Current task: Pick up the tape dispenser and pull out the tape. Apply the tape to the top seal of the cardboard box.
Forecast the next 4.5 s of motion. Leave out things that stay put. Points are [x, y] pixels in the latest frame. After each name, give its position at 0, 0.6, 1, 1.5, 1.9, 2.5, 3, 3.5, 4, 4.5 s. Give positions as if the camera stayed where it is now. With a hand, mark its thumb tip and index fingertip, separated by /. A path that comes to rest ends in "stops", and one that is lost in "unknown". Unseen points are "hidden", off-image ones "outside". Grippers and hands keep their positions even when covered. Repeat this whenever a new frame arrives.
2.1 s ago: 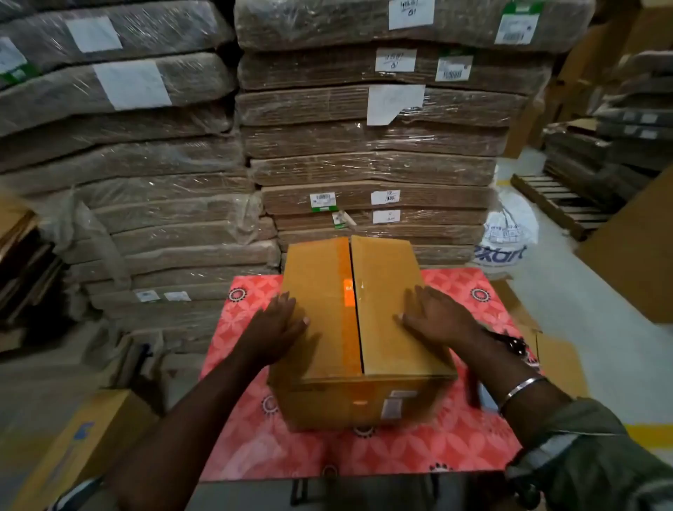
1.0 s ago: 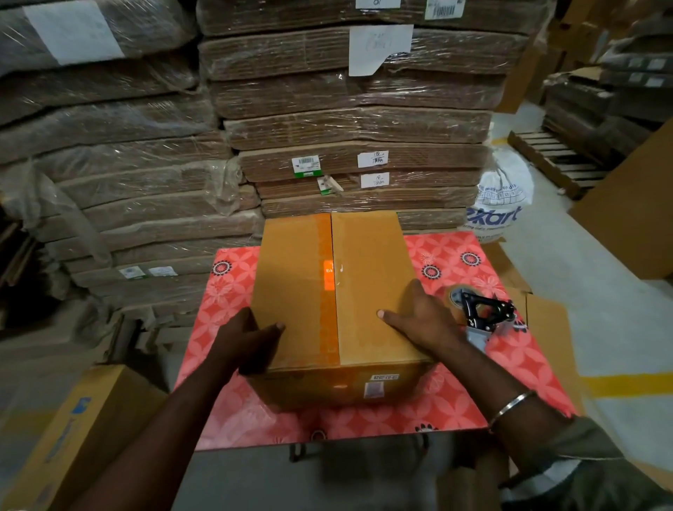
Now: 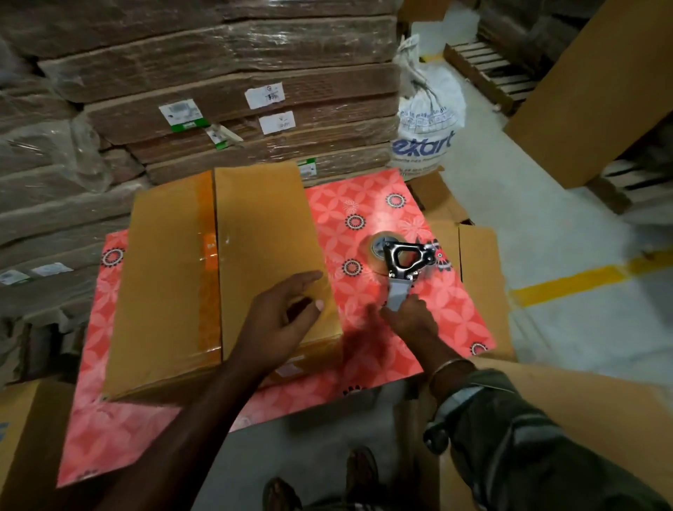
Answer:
tape dispenser with gray handle and clear tape roll: [400, 261] [412, 253] [420, 215] [351, 185] [213, 182] [136, 124] [171, 130] [163, 163] [111, 142] [125, 100]
left hand: [321, 302]/[323, 275] [322, 295]/[326, 274] [313, 284]/[317, 270] [278, 230]/[289, 226] [224, 190]/[256, 190] [176, 161]/[198, 166] [191, 166]/[233, 197] [199, 199]/[205, 188] [179, 181]/[176, 172] [200, 160]/[200, 152]
right hand: [376, 305]/[408, 303] [397, 285]/[416, 289] [414, 257]/[421, 261] [380, 232]/[364, 239] [293, 241]/[282, 255] [219, 224]/[199, 207] [226, 227]/[217, 209] [215, 253]/[214, 240] [170, 230]/[171, 221] [175, 168]/[171, 164]

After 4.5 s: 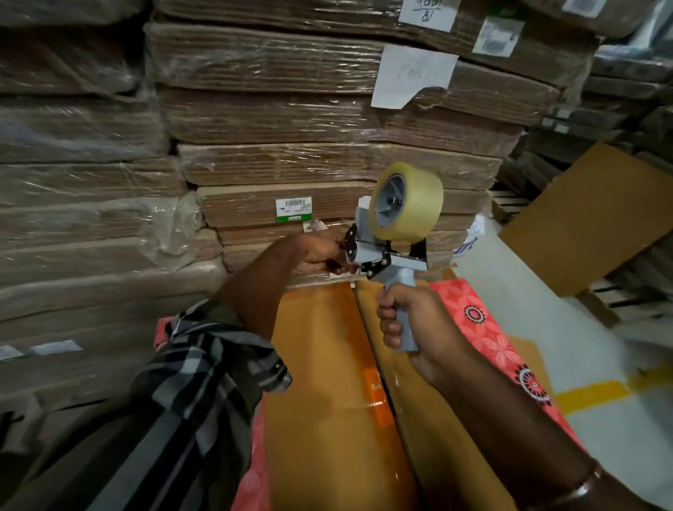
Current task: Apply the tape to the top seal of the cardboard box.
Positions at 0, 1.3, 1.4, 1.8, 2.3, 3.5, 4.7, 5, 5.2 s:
tape dispenser with gray handle and clear tape roll: [395, 248] [386, 279] [387, 280] [381, 281] [378, 281] [385, 313] [404, 360] stops
left hand: [339, 271]/[348, 266] [339, 277]/[347, 271] [341, 275]/[350, 270] [341, 293]/[348, 290] [330, 291]/[339, 287] [331, 291]/[338, 287] [338, 311]/[367, 303] [342, 325]/[365, 324] [344, 330]/[364, 327]
right hand: [382, 306]/[387, 304] [371, 328]/[364, 321] [370, 327]/[364, 319] [367, 331]/[361, 325] [362, 327]/[357, 325] [374, 360]/[378, 365] [394, 420]/[390, 415] [393, 418]/[389, 413] [394, 419]/[393, 416]

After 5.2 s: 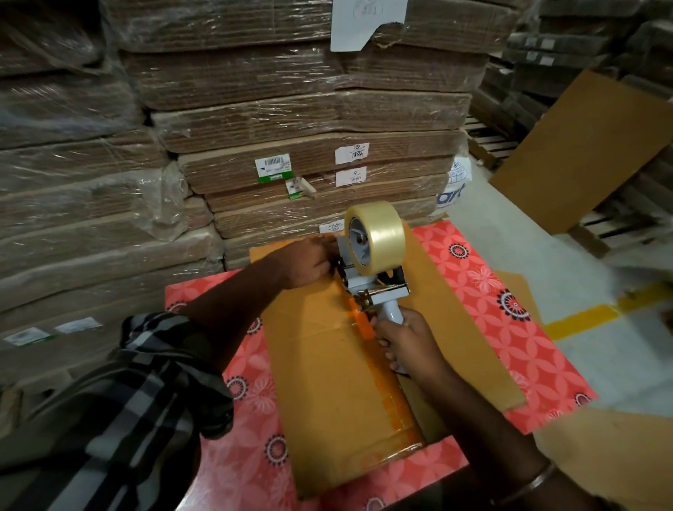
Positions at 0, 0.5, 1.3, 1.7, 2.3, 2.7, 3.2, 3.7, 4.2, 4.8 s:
tape dispenser with gray handle and clear tape roll: [375, 276] [405, 332] [441, 371] [429, 371] [462, 442] [494, 505] [495, 509] outside outside outside
left hand: [329, 266]/[347, 262] [330, 261]/[348, 249] [353, 281]/[361, 259] [348, 280]/[360, 258] [352, 279]/[359, 258] [370, 285]/[361, 260] [413, 403]/[421, 365] [410, 398]/[420, 362] [419, 422]/[426, 380] [409, 456]/[445, 397]
right hand: [374, 326]/[374, 324] [406, 393]/[399, 392] [423, 438]/[424, 431] [424, 435]/[424, 432] outside outside outside outside outside outside

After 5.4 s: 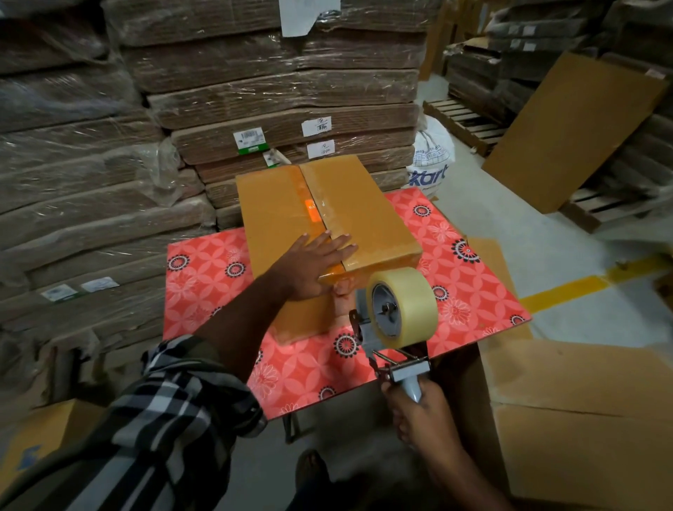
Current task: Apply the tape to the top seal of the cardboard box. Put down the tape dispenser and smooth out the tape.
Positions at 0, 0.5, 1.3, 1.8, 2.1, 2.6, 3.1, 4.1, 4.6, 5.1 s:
tape dispenser with gray handle and clear tape roll: [395, 339] [379, 330] [370, 320] [400, 377] [412, 360] [458, 310] [474, 263] [449, 269] [452, 260] [452, 260]
left hand: [336, 287]/[353, 244] [355, 259]/[349, 231] [355, 257]/[349, 228] [358, 259]/[351, 227] [358, 261]/[350, 229] [358, 260]/[350, 228] [357, 260]/[350, 227] [358, 260]/[353, 227] [264, 227]/[229, 224] [273, 232]/[272, 234]
right hand: [385, 389]/[393, 398] [376, 373]/[384, 390] [368, 358]/[371, 368] [394, 414]/[397, 421] [406, 396]/[408, 408] [451, 344]/[453, 354] [471, 294]/[490, 302] [453, 287]/[474, 285] [391, 209]/[395, 206] [373, 220]/[379, 201]

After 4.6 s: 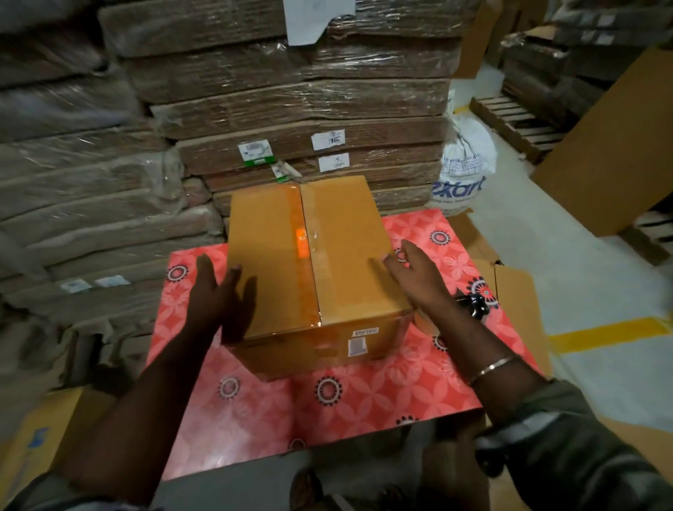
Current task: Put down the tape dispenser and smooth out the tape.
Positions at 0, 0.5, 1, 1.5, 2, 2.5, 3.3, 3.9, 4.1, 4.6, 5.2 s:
left hand: [240, 264]/[208, 255] [250, 269]/[254, 268] [259, 278]/[250, 269] [258, 274]/[224, 242] [256, 275]/[225, 242] [256, 275]/[227, 241] [258, 277]/[230, 250] [258, 279]/[228, 252] [258, 278]/[227, 252] [259, 280]/[226, 256] [258, 280]/[223, 257]
right hand: [383, 256]/[392, 248] [365, 263]/[377, 238] [362, 264]/[383, 237] [288, 283]/[298, 252] [278, 206]/[294, 187] [274, 200]/[291, 180] [321, 328]/[308, 307] [311, 337]/[306, 304] [322, 337]/[309, 304] [295, 327]/[312, 285] [334, 270]/[345, 246]

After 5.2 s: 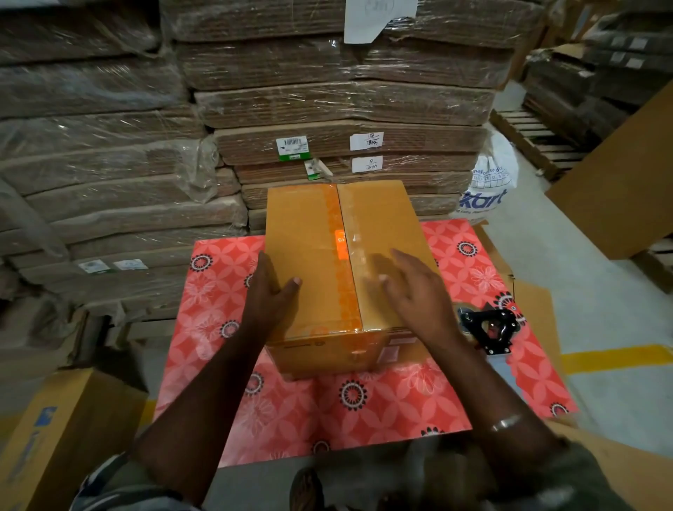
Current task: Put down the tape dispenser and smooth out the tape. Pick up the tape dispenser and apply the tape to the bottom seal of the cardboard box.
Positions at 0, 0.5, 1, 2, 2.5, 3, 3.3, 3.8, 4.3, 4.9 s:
brown cardboard box with orange tape: [352, 276] [350, 276] [313, 283] [325, 278] [316, 285] stops
tape dispenser with gray handle and clear tape roll: [488, 333] [488, 333] [488, 333] [488, 333] [488, 333] [491, 328] [489, 332] [501, 323] [588, 277] [575, 202]
left hand: [299, 279]/[263, 252] [296, 286]/[290, 270] [325, 338]/[281, 319] [243, 304]/[226, 311] [237, 317]/[218, 329] [279, 338]/[252, 318] [372, 364]/[368, 339] [403, 390]/[408, 373] [441, 306]/[445, 297] [481, 235]/[506, 249]
right hand: [384, 276]/[393, 253] [426, 307]/[438, 292] [419, 256]/[416, 238] [393, 295]/[414, 274] [391, 292]/[406, 272] [486, 356]/[500, 346] [481, 379]/[508, 367] [499, 353]/[505, 359] [566, 322]/[571, 323] [558, 269]/[553, 267]

